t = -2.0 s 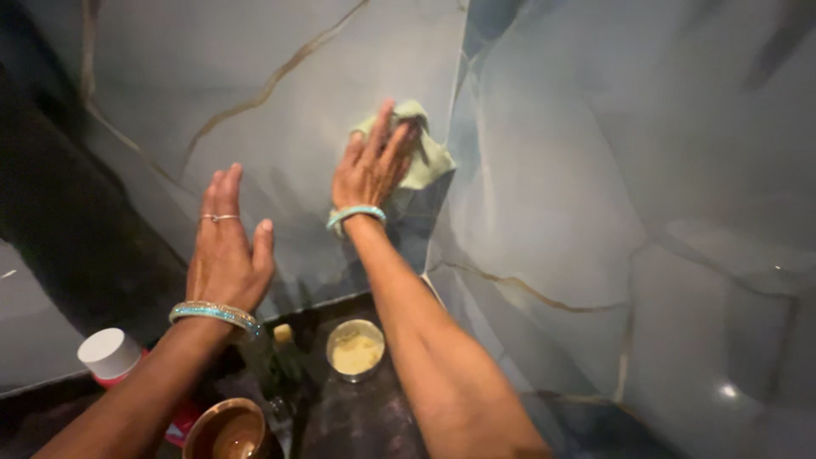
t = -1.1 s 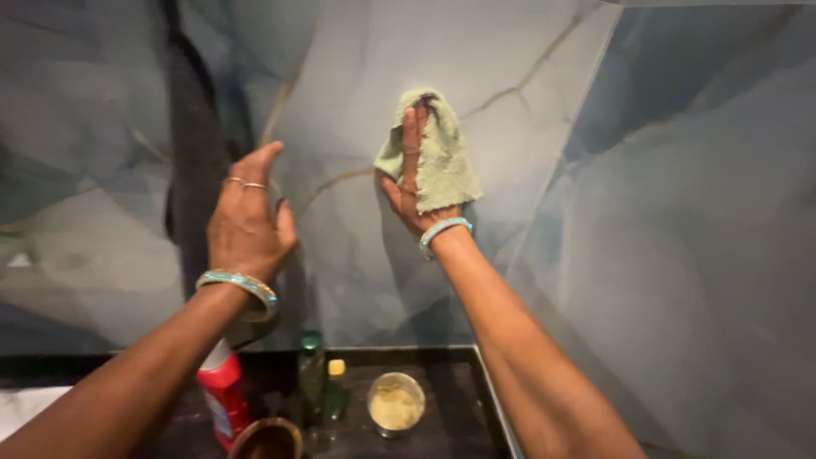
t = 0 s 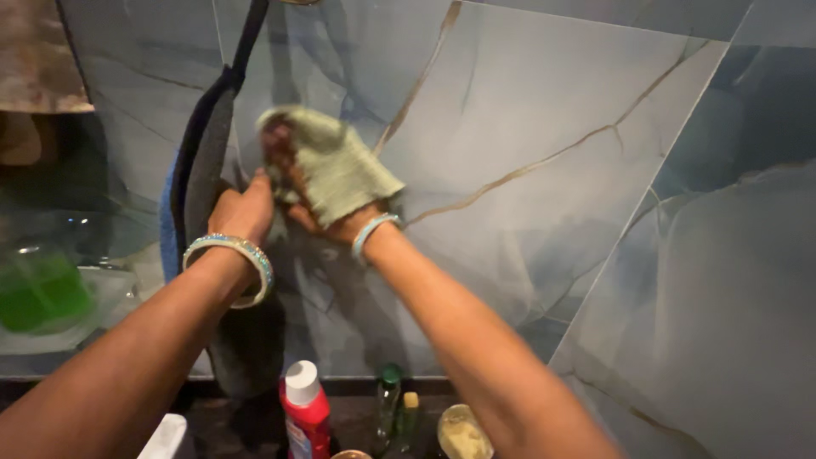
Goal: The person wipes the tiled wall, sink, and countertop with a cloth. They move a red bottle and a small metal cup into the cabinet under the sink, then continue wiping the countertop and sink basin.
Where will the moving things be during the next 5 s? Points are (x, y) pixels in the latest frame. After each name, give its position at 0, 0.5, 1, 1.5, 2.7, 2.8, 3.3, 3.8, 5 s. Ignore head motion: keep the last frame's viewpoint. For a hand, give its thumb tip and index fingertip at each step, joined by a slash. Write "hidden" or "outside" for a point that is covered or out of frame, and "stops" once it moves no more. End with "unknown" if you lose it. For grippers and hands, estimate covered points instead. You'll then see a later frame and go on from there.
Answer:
light green cleaning cloth: (331, 163) (351, 193) (381, 196) (418, 250) (393, 297) (396, 293) (347, 235) (335, 190) (221, 104)
dark gray towel: (207, 179) (235, 223) (257, 263) hidden hidden (282, 239) (301, 218) (299, 166) (336, 233)
left hand: (261, 176)/(241, 206) (318, 224)/(292, 161) (334, 235)/(349, 187) (376, 264)/(400, 207) (357, 253)/(405, 214) (345, 253)/(396, 211) (327, 238)/(366, 206) (306, 240)/(284, 182) (154, 245)/(147, 191)
right hand: (293, 212)/(277, 144) (321, 229)/(302, 184) (326, 227)/(351, 168) (392, 220)/(436, 210) (384, 283)/(401, 298) (386, 281)/(392, 301) (377, 224)/(360, 229) (375, 165)/(351, 156) (188, 160)/(148, 78)

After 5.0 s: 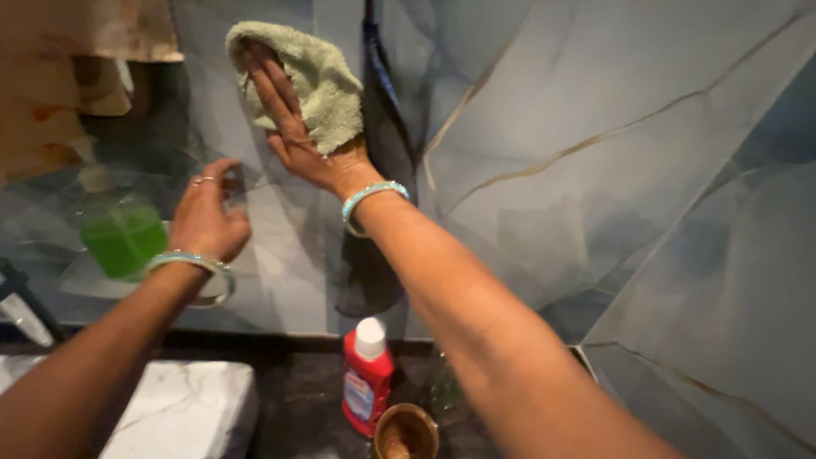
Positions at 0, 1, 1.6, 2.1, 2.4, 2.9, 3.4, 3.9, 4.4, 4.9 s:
light green cleaning cloth: (303, 84) (327, 238) (270, 232) (292, 263) (301, 274) (231, 286) (233, 299) (280, 315) (336, 311) (263, 382)
left hand: (239, 214)/(232, 164) (236, 279)/(211, 227) (234, 283)/(217, 249) (240, 319)/(235, 295) (220, 331)/(217, 296) (198, 336)/(178, 283) (201, 356)/(186, 299) (202, 373)/(194, 317) (223, 391)/(217, 329) (222, 390)/(207, 323)
right hand: (271, 137)/(246, 61) (321, 254)/(290, 248) (283, 265)/(256, 253) (301, 285)/(274, 283) (300, 299)/(292, 296) (272, 297)/(271, 296) (259, 313)/(260, 303) (295, 325)/(294, 318) (328, 331)/(324, 328) (248, 338)/(243, 334)

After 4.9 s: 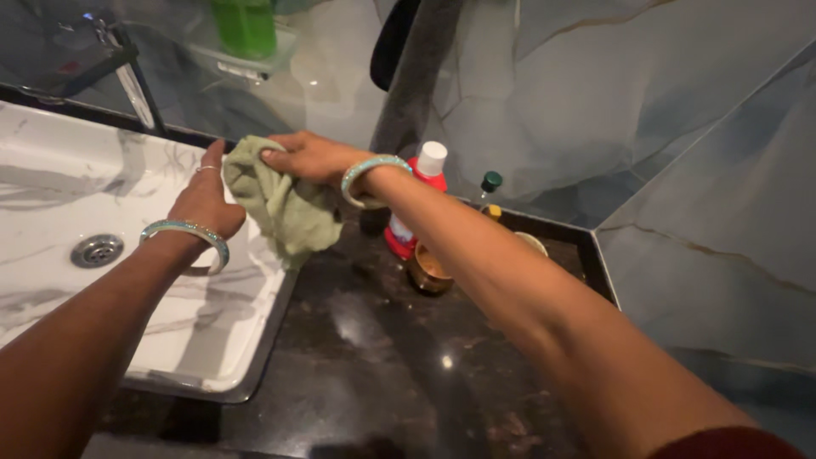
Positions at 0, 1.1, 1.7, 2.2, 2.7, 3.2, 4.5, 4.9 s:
light green cleaning cloth: (281, 201) (92, 254) outside outside outside outside (33, 316) outside
left hand: (240, 204)/(216, 138) outside/(19, 202) outside outside outside outside (85, 290)/(51, 324) outside
right hand: (265, 156)/(257, 154) (100, 245)/(135, 223) outside outside outside outside (20, 265)/(39, 255) (41, 288)/(62, 273)

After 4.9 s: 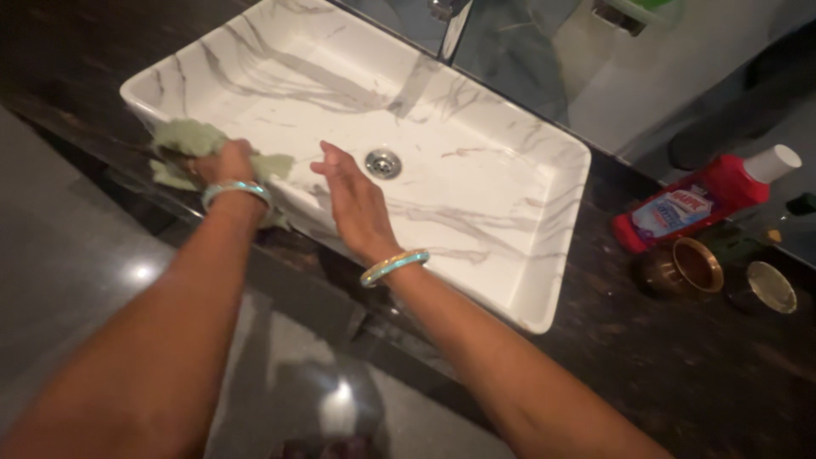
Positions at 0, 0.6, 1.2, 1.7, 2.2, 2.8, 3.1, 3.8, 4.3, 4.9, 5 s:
light green cleaning cloth: (204, 153) (207, 169) (130, 136) (49, 49) (55, 20) outside outside outside outside (180, 214) (179, 217)
left hand: (241, 140)/(202, 142) (237, 169)/(247, 183) (195, 170)/(169, 166) (96, 95)/(66, 69) (72, 71)/(60, 65) (47, 28)/(45, 21) outside outside outside (156, 194)/(146, 196) (156, 191)/(149, 194)
right hand: (335, 159)/(327, 147) (328, 155)/(325, 138) (154, 160)/(170, 114) outside/(26, 59) outside/(41, 9) outside/(27, 24) outside outside (27, 81)/(30, 86) (257, 199)/(253, 199) (244, 205)/(247, 208)

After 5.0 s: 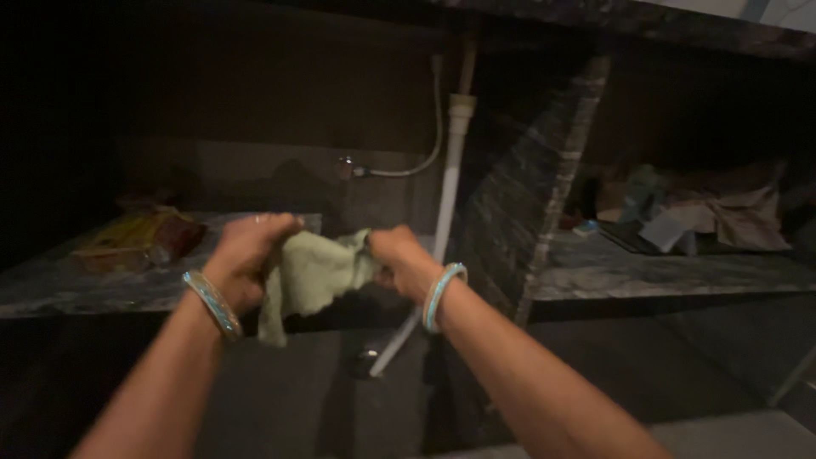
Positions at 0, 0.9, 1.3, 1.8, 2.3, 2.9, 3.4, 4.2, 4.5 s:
light green cleaning cloth: (310, 274) (194, 331) (142, 356) (148, 350) (152, 345) (142, 341) (160, 343) (147, 350) (134, 362)
yellow plastic-wrapped packet: (138, 241) (138, 241) (138, 241) (138, 241) (133, 224) (137, 224) (174, 237) (143, 239) (126, 244)
left hand: (301, 221)/(293, 230) (176, 272)/(169, 280) (118, 298)/(93, 293) (119, 294)/(106, 285) (118, 298)/(106, 281) (110, 290)/(102, 279) (128, 298)/(84, 289) (134, 302)/(129, 268) (121, 310)/(113, 280)
right hand: (363, 237)/(363, 247) (204, 258)/(215, 284) (173, 267)/(171, 259) (148, 252)/(156, 226) (168, 230)/(173, 212) (172, 247)/(169, 244) (206, 244)/(233, 245) (146, 256)/(163, 239) (139, 265)/(154, 240)

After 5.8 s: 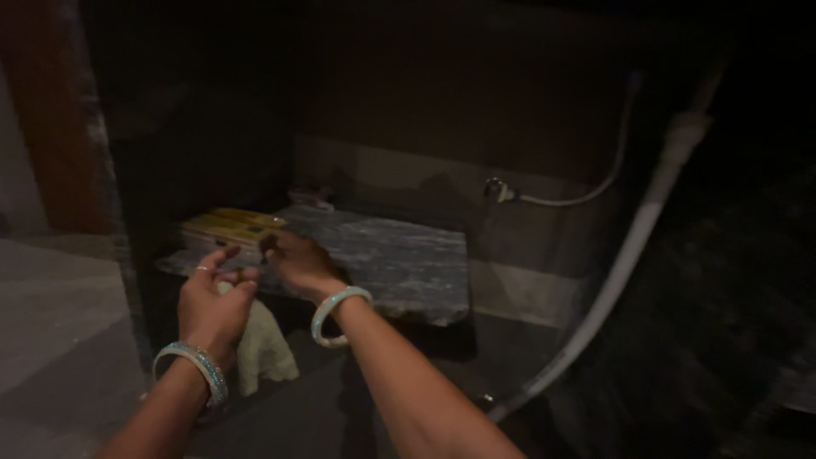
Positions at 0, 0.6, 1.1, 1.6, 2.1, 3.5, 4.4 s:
light green cleaning cloth: (261, 344) (349, 302) (510, 274) outside outside outside outside
yellow plastic-wrapped packet: (231, 231) (203, 251) hidden hidden hidden hidden hidden
left hand: (254, 283)/(236, 246) (334, 235)/(335, 236) (532, 192)/(528, 197) outside unknown
right hand: (273, 254)/(267, 248) (344, 244)/(344, 252) (534, 211)/(533, 219) outside outside outside outside

